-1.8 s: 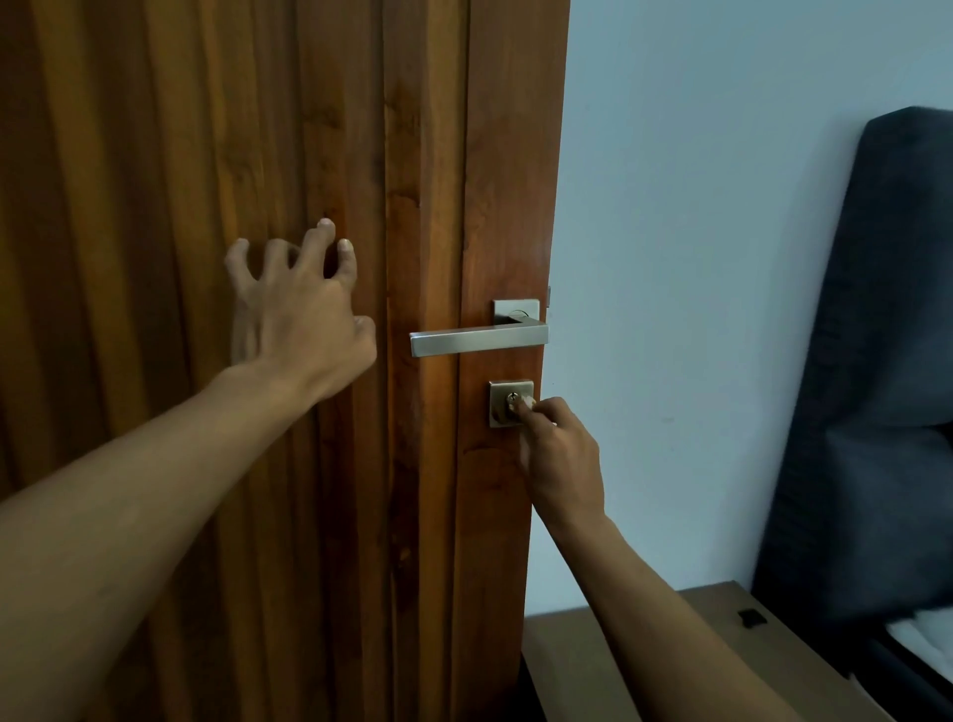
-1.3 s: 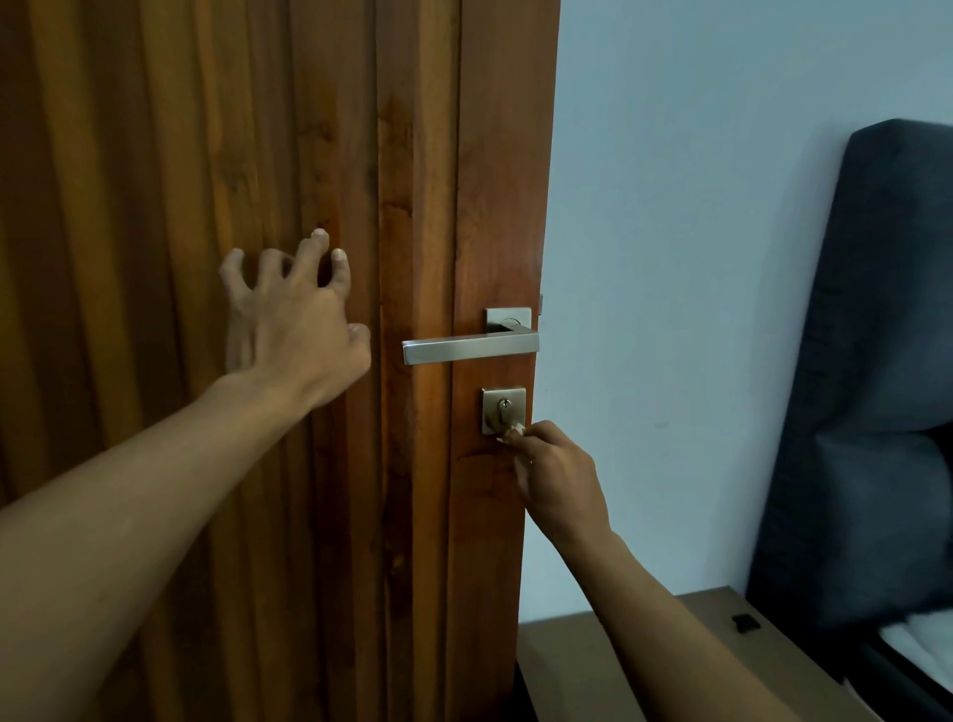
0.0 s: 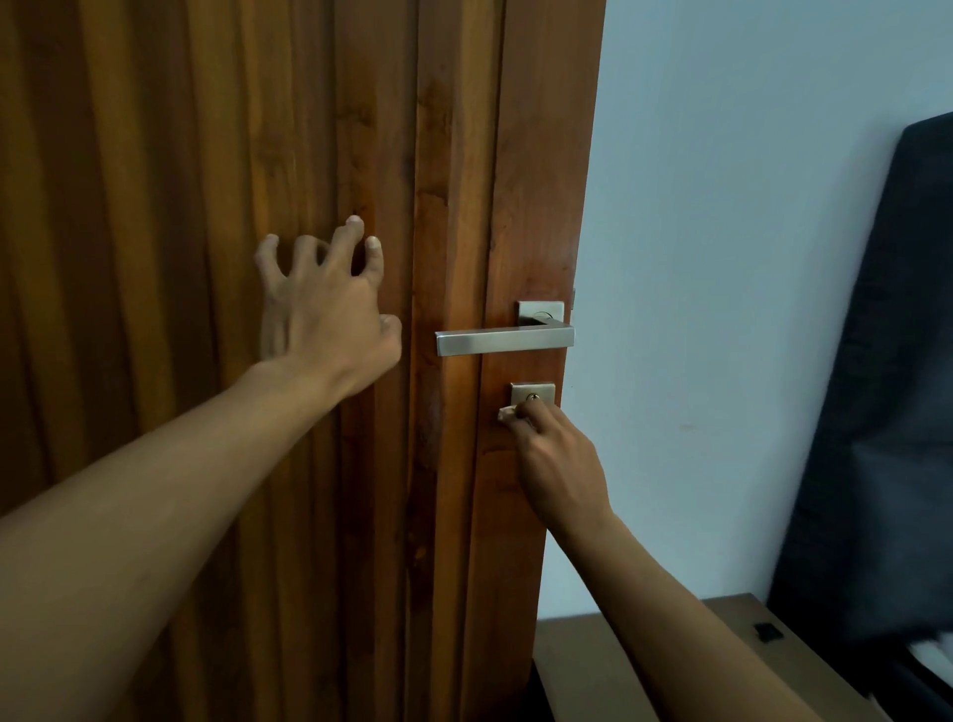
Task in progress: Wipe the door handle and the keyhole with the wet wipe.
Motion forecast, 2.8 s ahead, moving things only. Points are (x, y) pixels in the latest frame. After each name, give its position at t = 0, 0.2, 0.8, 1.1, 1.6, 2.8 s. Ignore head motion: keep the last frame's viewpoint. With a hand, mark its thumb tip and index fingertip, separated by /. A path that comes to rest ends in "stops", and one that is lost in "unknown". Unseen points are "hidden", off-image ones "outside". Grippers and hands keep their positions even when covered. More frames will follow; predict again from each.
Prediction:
small crumpled wet wipe: (508, 414) (510, 424) (521, 451) (508, 387) (521, 384) (510, 401)
right hand: (519, 448)/(513, 417) (526, 455)/(514, 430) (532, 454)/(519, 449) (513, 399)/(514, 385) (539, 382)/(531, 377) (512, 412)/(514, 398)

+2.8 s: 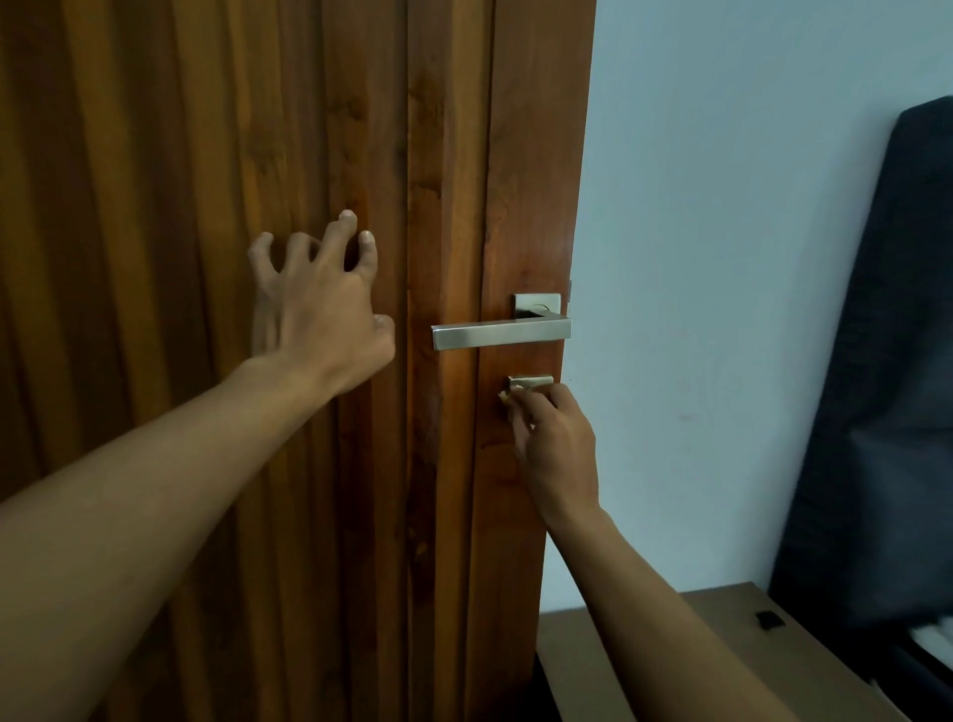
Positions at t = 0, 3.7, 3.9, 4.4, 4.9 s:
small crumpled wet wipe: (508, 395) (479, 489) (514, 484) (527, 481) (532, 487)
right hand: (511, 405)/(512, 392) (500, 512)/(486, 483) (523, 499)/(520, 485) (532, 485)/(525, 478) (537, 493)/(532, 483)

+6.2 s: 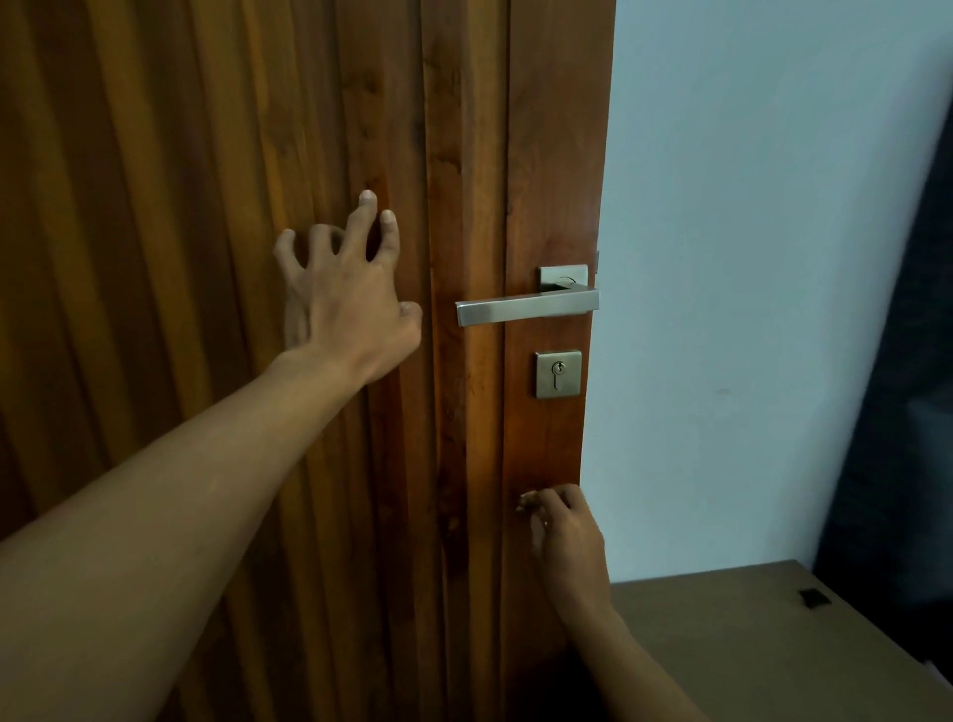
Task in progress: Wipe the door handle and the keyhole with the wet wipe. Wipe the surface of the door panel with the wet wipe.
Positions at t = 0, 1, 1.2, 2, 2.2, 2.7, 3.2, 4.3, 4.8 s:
small crumpled wet wipe: (526, 502) (508, 367) (480, 217) (418, 64) (420, 115) (426, 191) (431, 240) (417, 185) (425, 236)
left hand: (407, 300)/(385, 214) (405, 279)/(386, 205) (398, 253)/(390, 200) (394, 259)/(381, 183) (396, 260)/(383, 181) (394, 262)/(383, 182) (388, 265)/(382, 184) (396, 274)/(378, 180) (397, 359)/(381, 279)
right hand: (532, 511)/(523, 503) (513, 359)/(500, 353) (492, 210)/(485, 204) (425, 73)/(421, 74) (425, 126)/(420, 123) (434, 205)/(425, 198) (442, 235)/(435, 235) (424, 186)/(423, 183) (418, 271)/(423, 266)

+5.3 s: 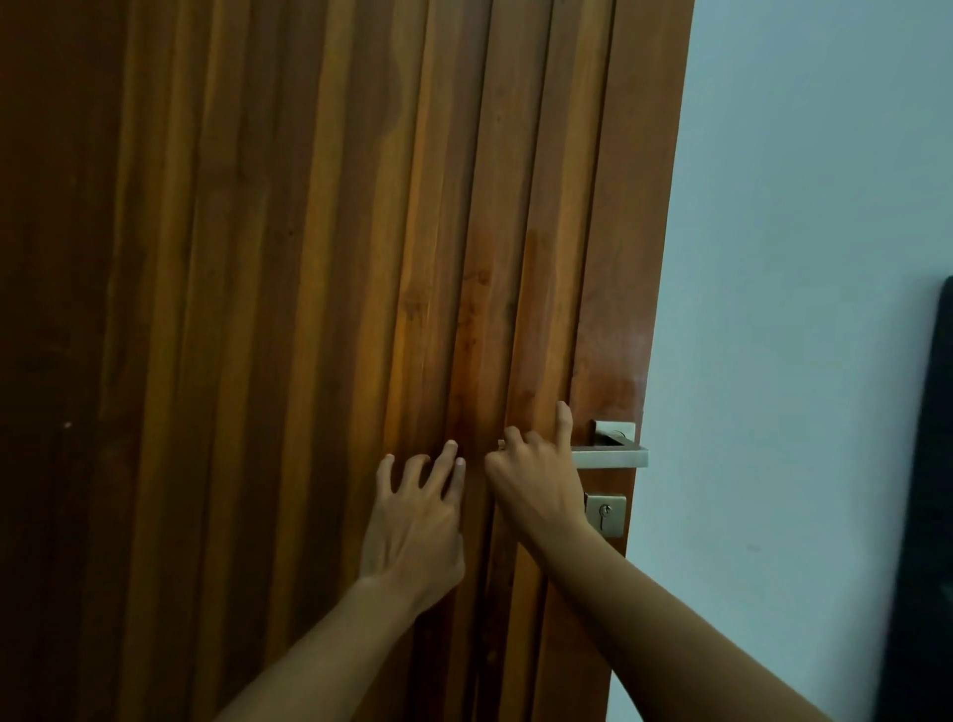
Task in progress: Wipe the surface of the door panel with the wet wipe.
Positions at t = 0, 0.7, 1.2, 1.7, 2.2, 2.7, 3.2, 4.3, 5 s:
small crumpled wet wipe: (502, 444) (503, 464) (498, 489) (495, 550) (490, 568) (492, 543) (481, 623) (491, 288) (459, 287)
left hand: (466, 519)/(466, 444) (451, 543)/(452, 463) (433, 560)/(439, 482) (442, 555)/(451, 478) (443, 547)/(444, 484) (453, 543)/(445, 485) (445, 546)/(442, 486) (437, 326)/(438, 271) (435, 329)/(435, 278)
right hand: (497, 470)/(505, 477) (493, 532)/(504, 491) (506, 558)/(506, 491) (502, 599)/(495, 553) (493, 573)/(495, 559) (500, 562)/(497, 534) (486, 658)/(482, 621) (491, 285)/(491, 278) (463, 297)/(454, 286)

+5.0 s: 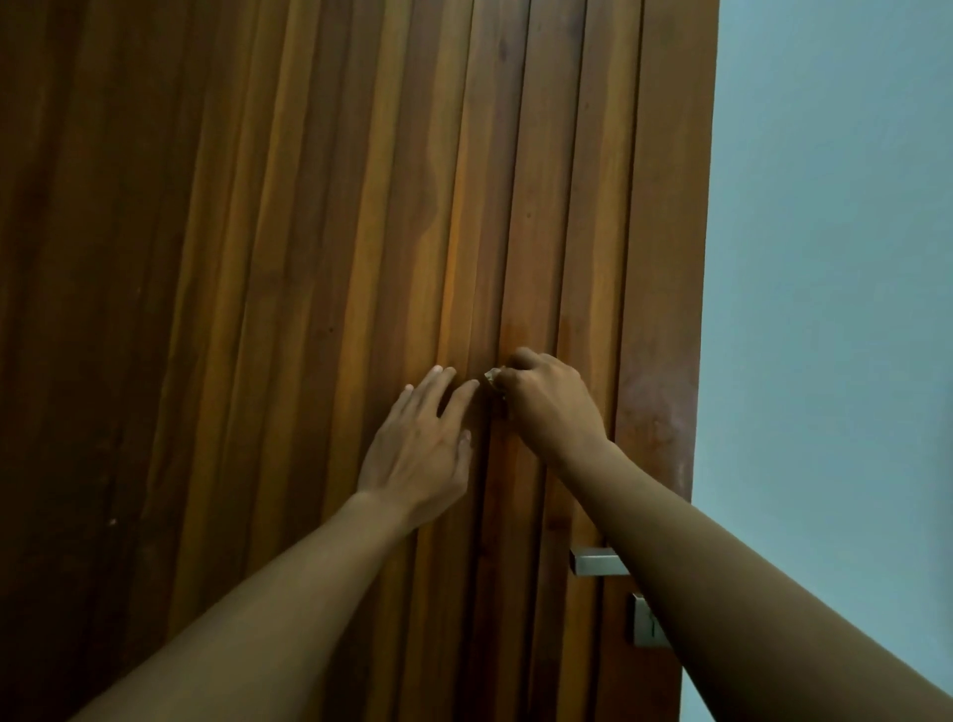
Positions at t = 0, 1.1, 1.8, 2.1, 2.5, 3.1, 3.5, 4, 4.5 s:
small crumpled wet wipe: (494, 380) (481, 492) (475, 552) (471, 605) (466, 659) outside outside outside outside
left hand: (471, 425)/(470, 372) (446, 484)/(458, 428) (445, 548)/(457, 488) (441, 611)/(452, 547) (434, 660)/(447, 594) outside/(441, 661) outside/(435, 698) outside/(425, 706) outside/(428, 705)
right hand: (498, 391)/(489, 379) (486, 512)/(478, 489) (484, 601)/(476, 558) (482, 644)/(473, 602) (479, 700)/(465, 653) outside outside outside outside

